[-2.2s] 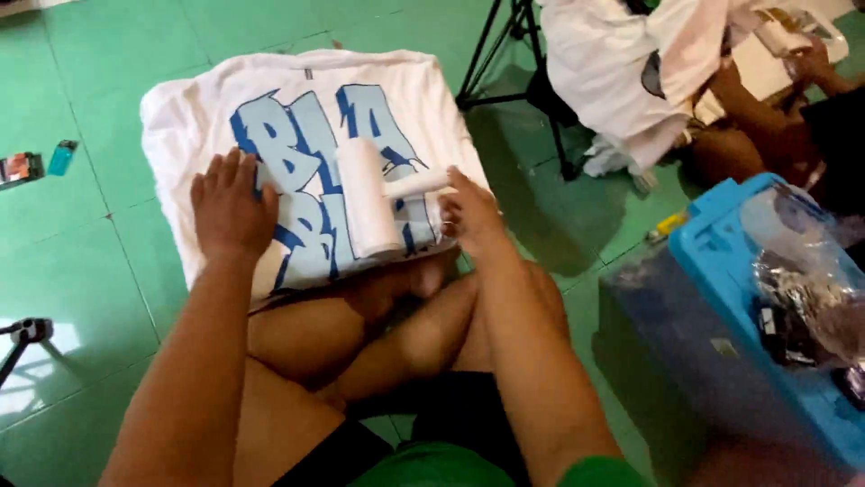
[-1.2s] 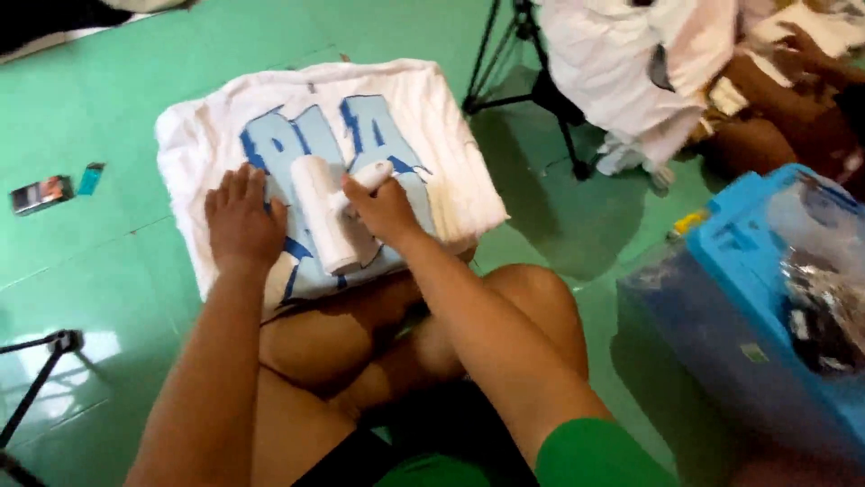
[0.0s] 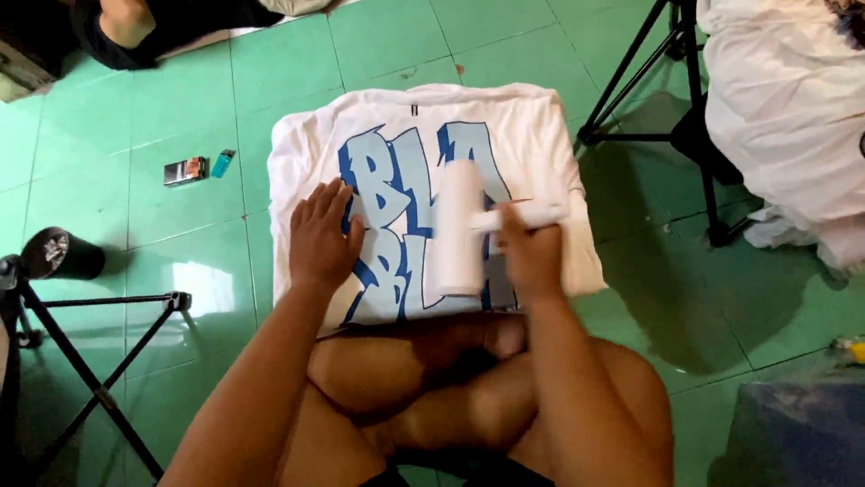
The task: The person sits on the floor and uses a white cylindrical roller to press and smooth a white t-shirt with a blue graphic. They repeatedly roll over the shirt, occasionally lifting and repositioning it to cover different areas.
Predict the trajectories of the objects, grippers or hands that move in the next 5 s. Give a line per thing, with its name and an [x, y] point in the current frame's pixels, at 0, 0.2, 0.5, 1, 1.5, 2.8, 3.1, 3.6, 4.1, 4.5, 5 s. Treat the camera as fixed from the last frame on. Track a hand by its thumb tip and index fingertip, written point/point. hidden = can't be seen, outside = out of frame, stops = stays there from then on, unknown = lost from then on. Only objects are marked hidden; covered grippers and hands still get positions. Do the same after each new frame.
white lint roller: [470, 226] [443, 241] [512, 225] [481, 233] [441, 239] [436, 235] [483, 231] [461, 241] [527, 138] [348, 180] [365, 209]
left hand: [357, 217]/[350, 192] [357, 218]/[350, 193] [357, 218]/[351, 193] [357, 220]/[351, 194] [357, 220]/[351, 194] [357, 219]/[350, 194] [356, 220]/[350, 194] [357, 218]/[352, 192] [376, 219]/[368, 206] [376, 218]/[379, 212] [338, 252]/[352, 234]
right hand: [501, 207]/[498, 221] [472, 217]/[472, 238] [544, 201]/[539, 217] [507, 210]/[509, 230] [477, 215]/[473, 234] [478, 217]/[471, 224] [512, 205]/[518, 216] [500, 211]/[502, 220] [552, 201]/[558, 169] [379, 303]/[378, 249] [491, 222]/[491, 203]

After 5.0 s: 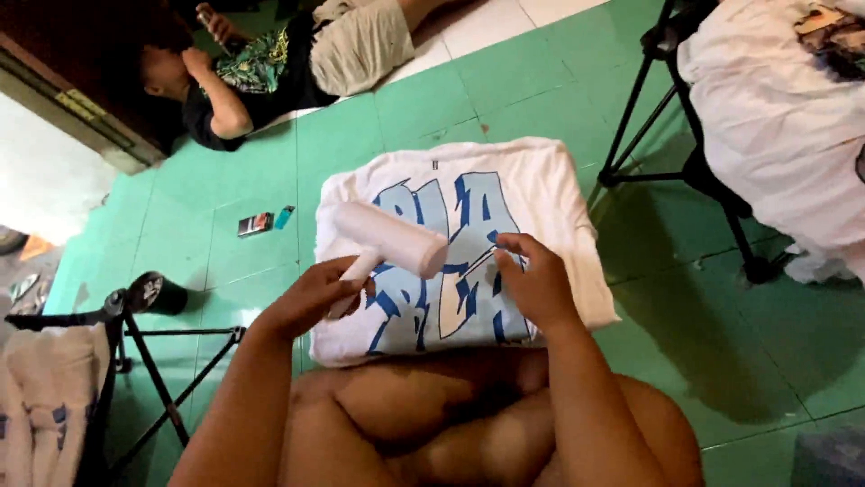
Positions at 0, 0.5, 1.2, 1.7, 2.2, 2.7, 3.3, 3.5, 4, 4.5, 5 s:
white lint roller: [385, 245] [408, 248] [379, 230] [394, 241] [357, 243] [405, 258] [415, 254] [399, 265] [382, 254] [384, 249] [427, 227]
left hand: [361, 281]/[376, 268] [361, 218]/[369, 237] [335, 208]/[347, 229] [341, 223]/[357, 241] [315, 228]/[329, 243] [361, 243]/[374, 264] [365, 242]/[380, 259] [354, 252]/[367, 271] [332, 251]/[350, 263] [345, 242]/[359, 247] [426, 278]/[434, 267]
right hand: [497, 254]/[498, 238] [496, 254]/[495, 246] [493, 256]/[496, 247] [490, 260]/[490, 251] [489, 258]/[491, 248] [490, 257]/[491, 248] [489, 257]/[490, 249] [490, 257]/[490, 250] [494, 257]/[492, 249] [498, 256]/[490, 250] [442, 281]/[453, 257]

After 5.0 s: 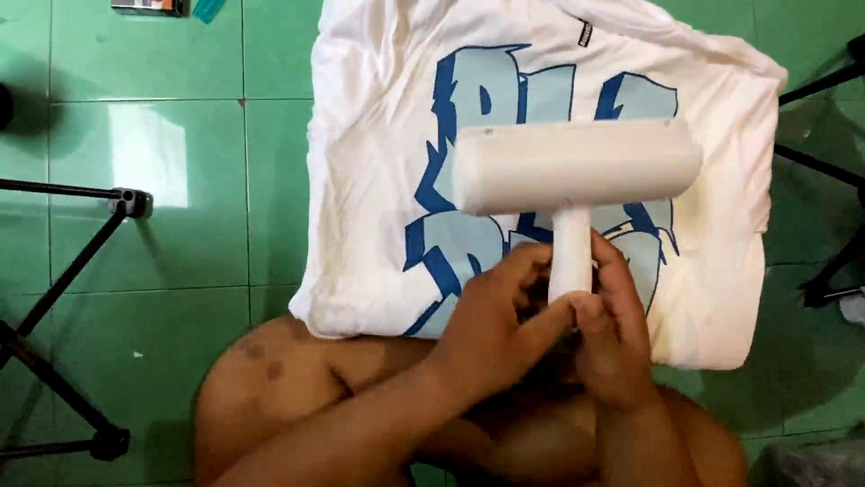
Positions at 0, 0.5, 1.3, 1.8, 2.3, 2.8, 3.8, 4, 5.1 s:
white lint roller: [574, 180] [647, 192] [569, 256] [674, 194] [725, 155] [735, 186] [639, 194] [680, 197] [647, 166]
left hand: [582, 302]/[570, 262] [504, 253]/[516, 225] [457, 184]/[464, 151] [461, 183]/[460, 135] [465, 186]/[462, 135] stops
right hand: [584, 294]/[578, 232] [666, 279]/[655, 226] [670, 229]/[662, 231] [810, 214]/[790, 205] [840, 159]/[819, 156] [854, 185]/[826, 186] [753, 181]/[756, 189] [802, 191]/[781, 196] [775, 161]/[758, 163]

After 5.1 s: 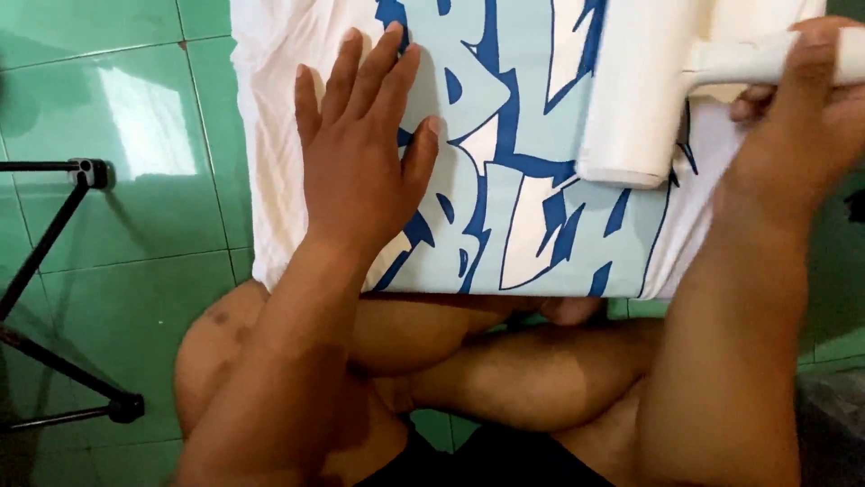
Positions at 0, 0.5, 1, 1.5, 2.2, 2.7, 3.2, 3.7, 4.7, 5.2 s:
white lint roller: [655, 65] [659, 74] [711, 80] [551, 93] [620, 90] [675, 87] [723, 84] [582, 82] [617, 78] [590, 79]
right hand: [825, 33]/[802, 41] [842, 54]/[819, 47] [848, 76]/[829, 103] [687, 47]/[703, 34] [773, 35]/[740, 94] unknown

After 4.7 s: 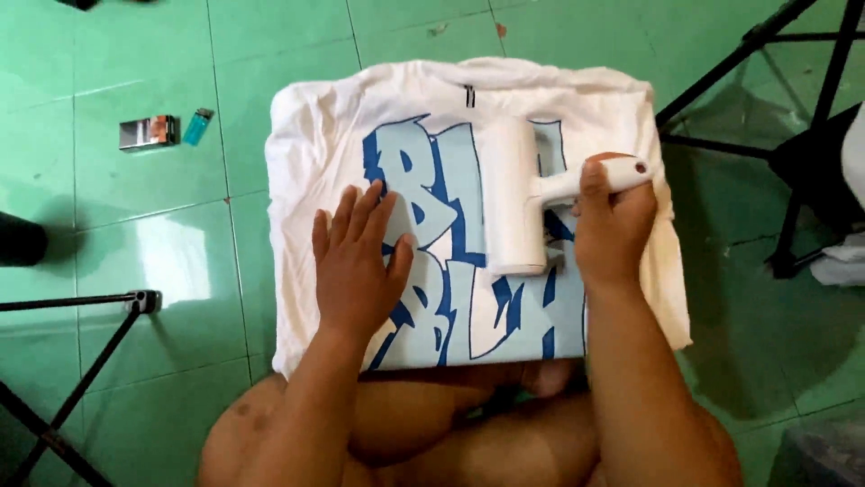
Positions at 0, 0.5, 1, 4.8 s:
white lint roller: [523, 193] [504, 196] [569, 190] [533, 182]
right hand: [598, 164]/[589, 172] [588, 167]/[577, 172] [645, 158]/[639, 164] [614, 151]/[597, 159]

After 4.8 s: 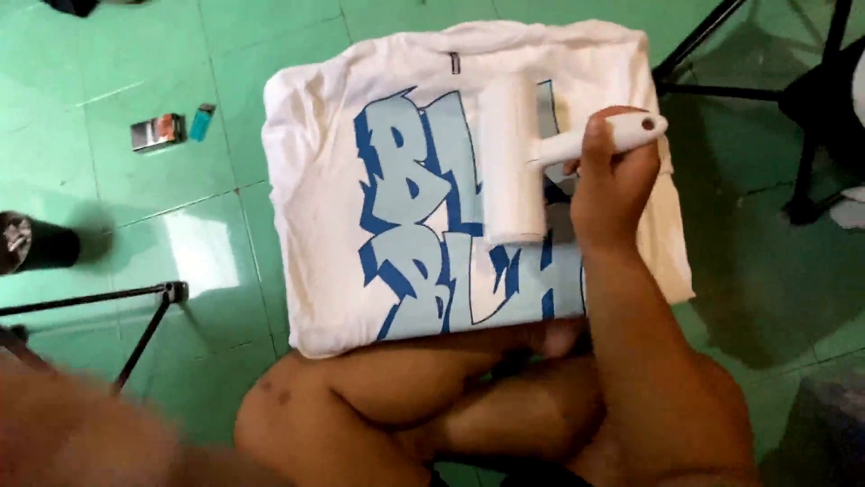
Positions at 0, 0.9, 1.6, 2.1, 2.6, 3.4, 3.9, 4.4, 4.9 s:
white lint roller: [522, 157] [526, 165] [489, 191] [546, 171] [551, 167] [582, 157] [549, 170] [508, 183] [565, 171]
right hand: [601, 118]/[587, 128] [603, 132]/[606, 132] [563, 152]/[560, 161] [628, 139]/[626, 142] [626, 130]/[629, 131] [666, 125]/[664, 128] [626, 129]/[620, 135] [579, 143]/[574, 150] [649, 135]/[638, 139]

